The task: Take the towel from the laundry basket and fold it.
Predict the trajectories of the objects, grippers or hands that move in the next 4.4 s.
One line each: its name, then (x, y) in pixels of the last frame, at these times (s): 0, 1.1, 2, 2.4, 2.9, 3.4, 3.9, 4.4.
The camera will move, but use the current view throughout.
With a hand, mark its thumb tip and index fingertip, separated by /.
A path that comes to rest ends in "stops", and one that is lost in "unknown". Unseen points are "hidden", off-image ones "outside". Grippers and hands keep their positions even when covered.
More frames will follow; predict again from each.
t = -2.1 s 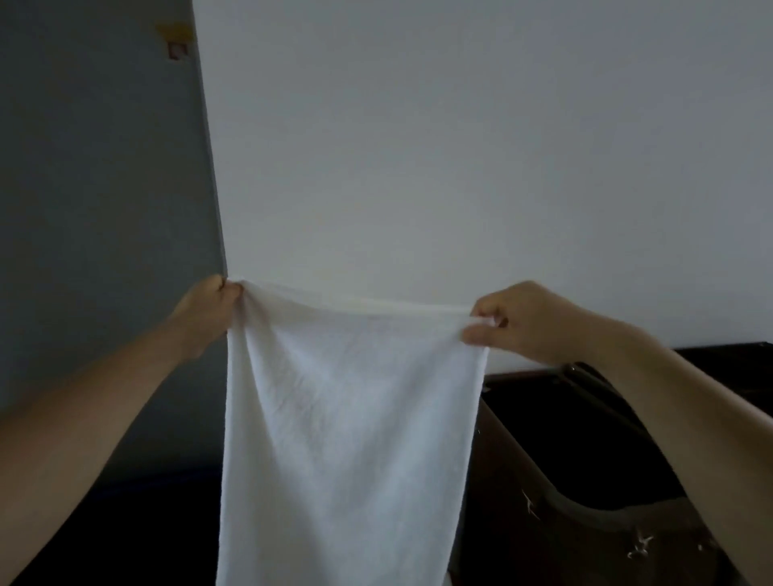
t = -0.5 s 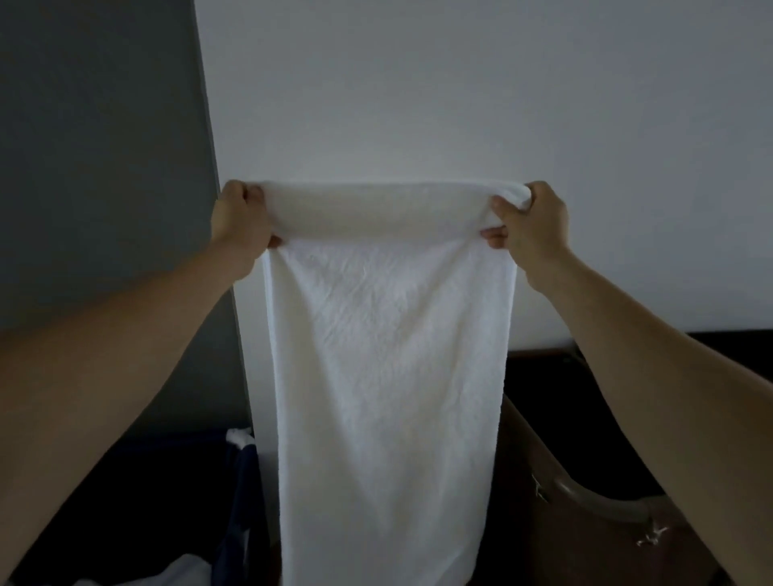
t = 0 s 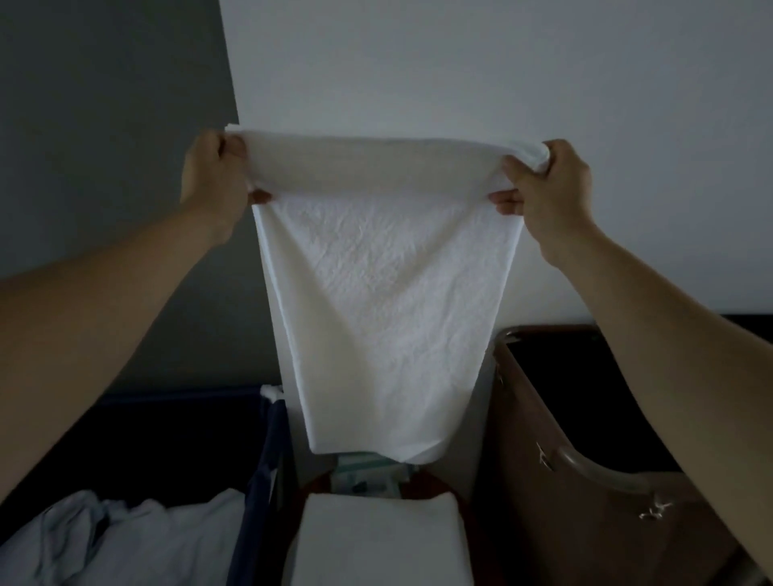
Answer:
white hand towel: (384, 296) outside outside outside outside outside outside (372, 551)
left hand: (235, 140)/(244, 151) outside (307, 497)/(308, 502) (319, 550)/(295, 534) outside outside outside (292, 558)/(286, 536)
right hand: (506, 160)/(522, 162) outside (443, 501)/(447, 503) (437, 533)/(459, 528) outside outside outside (449, 539)/(459, 529)

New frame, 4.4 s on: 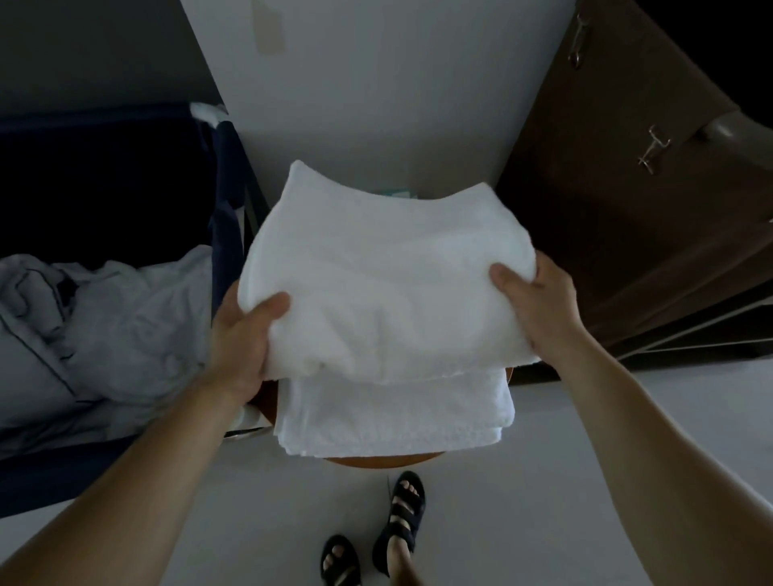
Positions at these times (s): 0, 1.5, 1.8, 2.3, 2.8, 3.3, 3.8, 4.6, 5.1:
white hand towel: (389, 284) (338, 261) stops
white towel with yellowish stain: hidden hidden hidden (203, 337) (203, 337) (203, 337) (133, 311) (60, 124) outside
left hand: (286, 297)/(272, 275) (355, 377)/(334, 336) (358, 375)/(336, 336) (155, 284)/(119, 248) (42, 318)/(21, 296) (86, 320)/(91, 308) (86, 325)/(83, 272) outside outside
right hand: (493, 264)/(504, 253) (422, 373)/(439, 331) (421, 371)/(439, 329) (211, 271)/(230, 220) (104, 322)/(120, 276) (143, 355)/(158, 327) (78, 293)/(74, 288) outside/(59, 107) outside

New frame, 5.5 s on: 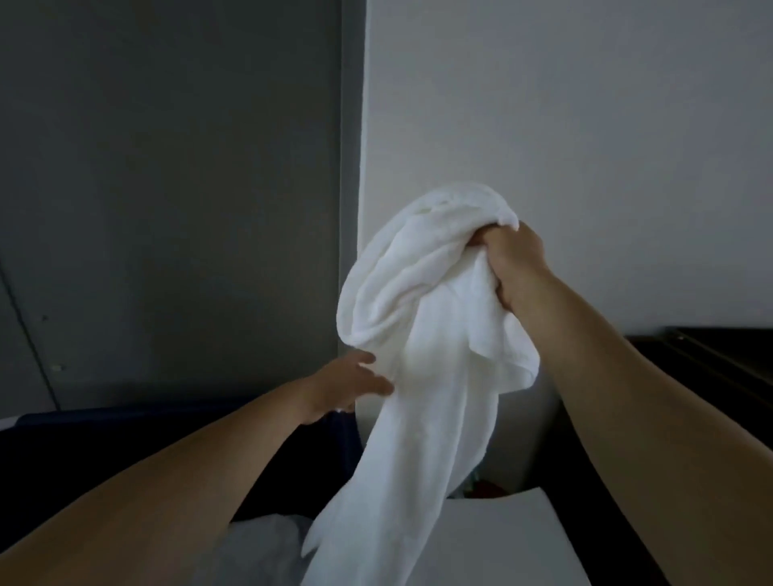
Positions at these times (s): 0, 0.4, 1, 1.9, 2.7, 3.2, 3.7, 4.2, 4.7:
white towel with yellowish stain: (429, 356) (493, 353) (584, 374) (535, 576) (596, 475) (566, 465) (560, 533) outside (510, 573)
left hand: (394, 387)/(376, 369) (449, 414)/(442, 403) (526, 371)/(520, 365) (521, 543)/(497, 500) (568, 379)/(551, 367) (470, 344)/(448, 341) (542, 377)/(533, 364) (451, 495)/(446, 491) outside
right hand: (473, 230)/(469, 227) (581, 213)/(581, 191) (670, 262)/(667, 252) (537, 519)/(543, 505) (625, 327)/(621, 300) (644, 333)/(644, 315) (523, 395)/(544, 391) (500, 535)/(499, 519) outside

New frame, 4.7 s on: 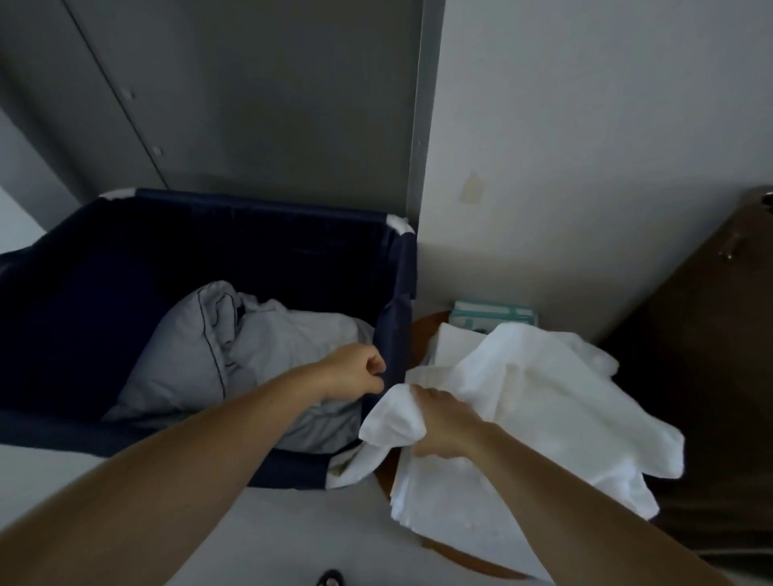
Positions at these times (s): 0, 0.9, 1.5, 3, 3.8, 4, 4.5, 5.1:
white towel with yellowish stain: (531, 405) (718, 364) outside outside outside outside outside (748, 326)
left hand: (384, 383)/(383, 373) (699, 132)/(677, 182) (683, 233)/(581, 264) outside/(752, 29) (667, 99)/(620, 127) outside (718, 181)/(715, 183) (659, 61)/(622, 113)
right hand: (412, 446)/(413, 392) outside outside outside unknown

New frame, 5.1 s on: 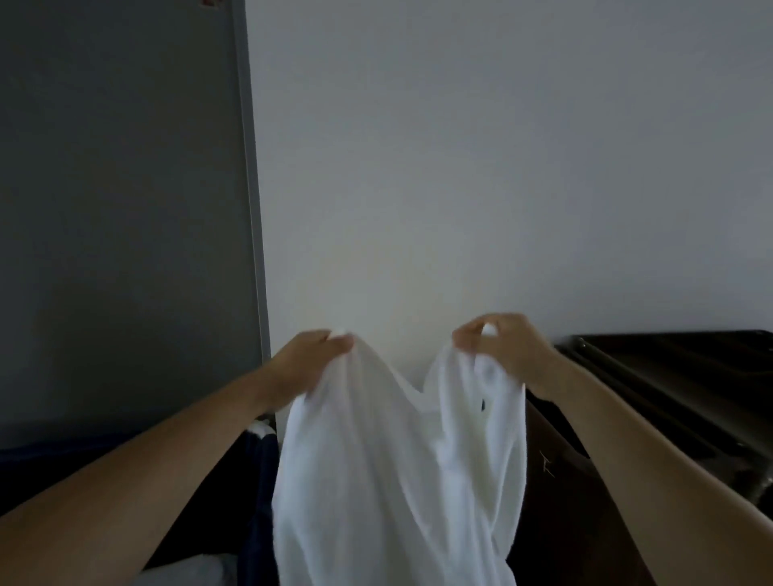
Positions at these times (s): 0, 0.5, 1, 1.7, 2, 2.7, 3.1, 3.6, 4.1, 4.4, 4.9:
white towel with yellowish stain: (399, 477) (410, 449) (373, 402) (425, 432) (419, 456) (419, 505) (418, 511) (415, 520) (418, 485) (388, 406) (419, 365)
left hand: (354, 335)/(347, 359) (377, 387)/(378, 389) (348, 195)/(341, 224) (346, 407)/(341, 415) (295, 392)/(292, 405) (415, 373)/(416, 376) (404, 367)/(414, 374) (396, 377)/(407, 390) (379, 354)/(399, 355) (384, 215)/(417, 208) (351, 144)/(348, 147)
right hand: (450, 337)/(454, 331) (418, 286)/(433, 294) (443, 304)/(456, 310) (469, 274)/(484, 292) (484, 325)/(498, 342) (419, 361)/(425, 352) (420, 361)/(417, 354) (409, 370)/(398, 366) (439, 358)/(425, 339) (389, 320)/(397, 312) (438, 262)/(441, 222)

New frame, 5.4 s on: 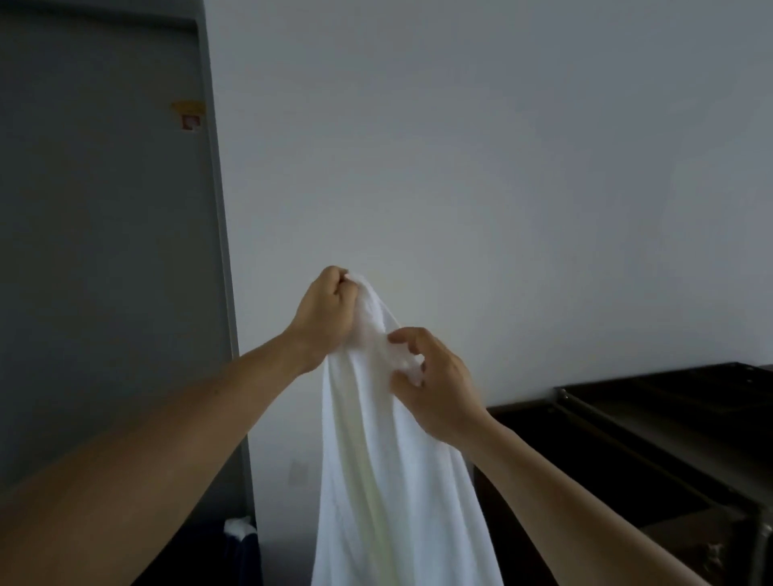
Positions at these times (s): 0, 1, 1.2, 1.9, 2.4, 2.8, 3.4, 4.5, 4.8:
white towel with yellowish stain: (393, 465) (398, 507) (385, 500) (376, 507) (389, 519) (397, 517) (409, 534) (416, 568) (406, 580)
left hand: (342, 276)/(355, 284) (381, 298)/(394, 293) (352, 295)/(358, 294) (330, 279)/(333, 279) (303, 290)/(303, 289) (307, 300)/(308, 308) (314, 331)/(320, 344) (387, 437)/(417, 424) (395, 448)/(394, 449)
right hand: (393, 375)/(387, 339) (397, 400)/(429, 411) (432, 438)/(456, 466) (427, 503)/(431, 514) (465, 493)/(469, 515) (486, 508)/(489, 507) (522, 518)/(516, 528) (397, 434)/(405, 445) (395, 449)/(402, 453)

